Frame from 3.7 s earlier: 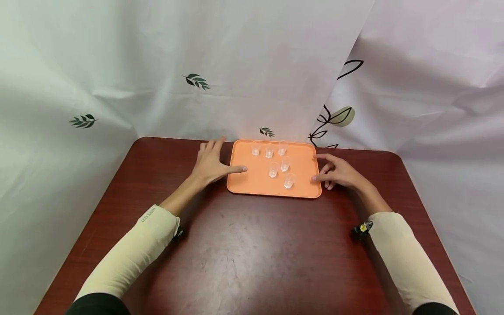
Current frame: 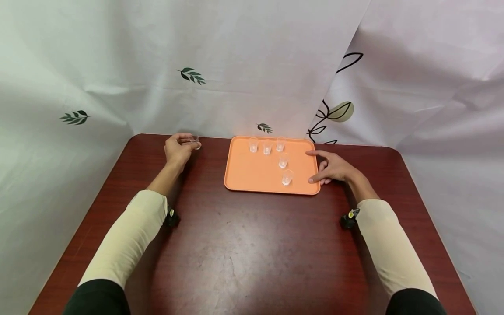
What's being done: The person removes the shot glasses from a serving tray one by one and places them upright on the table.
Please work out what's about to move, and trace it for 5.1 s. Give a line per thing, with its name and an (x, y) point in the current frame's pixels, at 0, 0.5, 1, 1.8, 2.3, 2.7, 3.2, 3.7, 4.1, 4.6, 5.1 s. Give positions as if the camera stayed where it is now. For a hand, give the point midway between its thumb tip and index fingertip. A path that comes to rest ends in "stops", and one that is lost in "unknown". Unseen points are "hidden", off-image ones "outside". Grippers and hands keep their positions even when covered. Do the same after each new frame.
clear shot glass: (194, 143) (179, 141) (174, 140) stops
left hand: (191, 140) (174, 137) (169, 138) (169, 146) (191, 150) (210, 153) (233, 158) (259, 166) (276, 173) (289, 177) (282, 173)

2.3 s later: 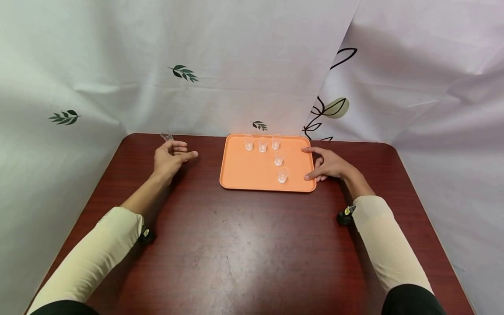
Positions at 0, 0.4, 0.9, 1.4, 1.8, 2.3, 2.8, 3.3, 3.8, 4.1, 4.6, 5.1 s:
clear shot glass: (283, 176) (283, 176) (283, 176) (283, 176) (283, 176) (283, 175) (276, 172) (255, 160) (225, 145) (210, 142) (195, 142) (187, 140)
left hand: (186, 149) (204, 151) (228, 156) (255, 164) (272, 171) (284, 175) (277, 171) (255, 157) (223, 141) (207, 137) (190, 136) (183, 136)

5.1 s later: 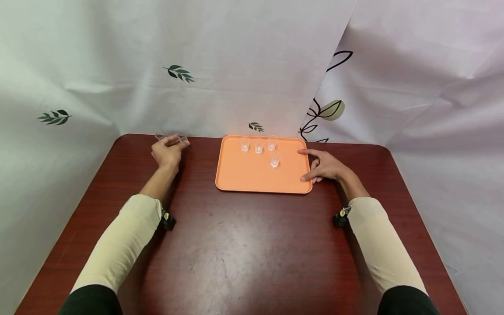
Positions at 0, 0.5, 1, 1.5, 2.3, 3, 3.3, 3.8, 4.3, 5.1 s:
clear shot glass: (275, 161) (275, 161) (275, 161) (275, 161) (275, 161) (275, 161) (275, 160) (273, 161) (261, 163) (235, 161)
left hand: (178, 137) (176, 139) (184, 146) (212, 152) (253, 159) (271, 160) (275, 159) (273, 161) (261, 163) (234, 160)

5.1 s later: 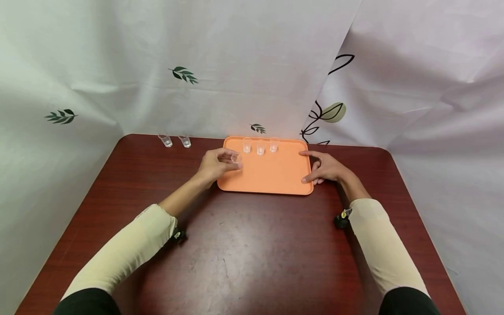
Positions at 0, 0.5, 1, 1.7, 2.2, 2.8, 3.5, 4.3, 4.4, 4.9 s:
clear shot glass: (237, 162) (212, 155) (186, 158) (161, 151) (150, 146) (147, 142) stops
left hand: (236, 160) (209, 153) (183, 155) (156, 150) (146, 144) (140, 139) (148, 154) (198, 148) (203, 146) (226, 143)

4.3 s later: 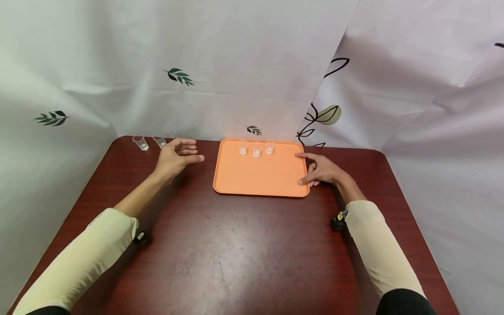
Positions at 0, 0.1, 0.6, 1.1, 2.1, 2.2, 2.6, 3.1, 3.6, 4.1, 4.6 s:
clear shot glass: (243, 149) (243, 149) (243, 149) (243, 149) (244, 149) (244, 149) (240, 149) (233, 149) (220, 149) (205, 152) (187, 157)
left hand: (194, 150) (199, 148) (222, 145) (238, 145) (241, 148) (241, 148) (238, 148) (230, 148) (217, 148) (201, 150) (183, 155)

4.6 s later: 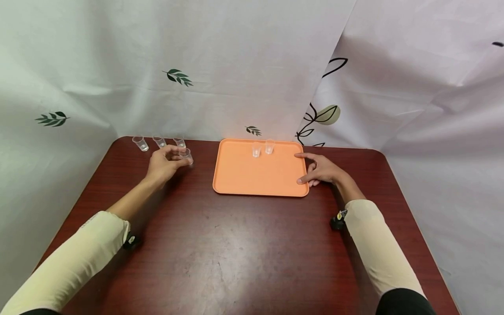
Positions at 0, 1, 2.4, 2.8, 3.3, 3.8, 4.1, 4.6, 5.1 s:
clear shot glass: (186, 157) (148, 157) (133, 156) stops
left hand: (182, 155) (144, 155) (124, 162) (133, 166) (153, 164) (182, 159) (195, 156) (218, 150) (237, 148)

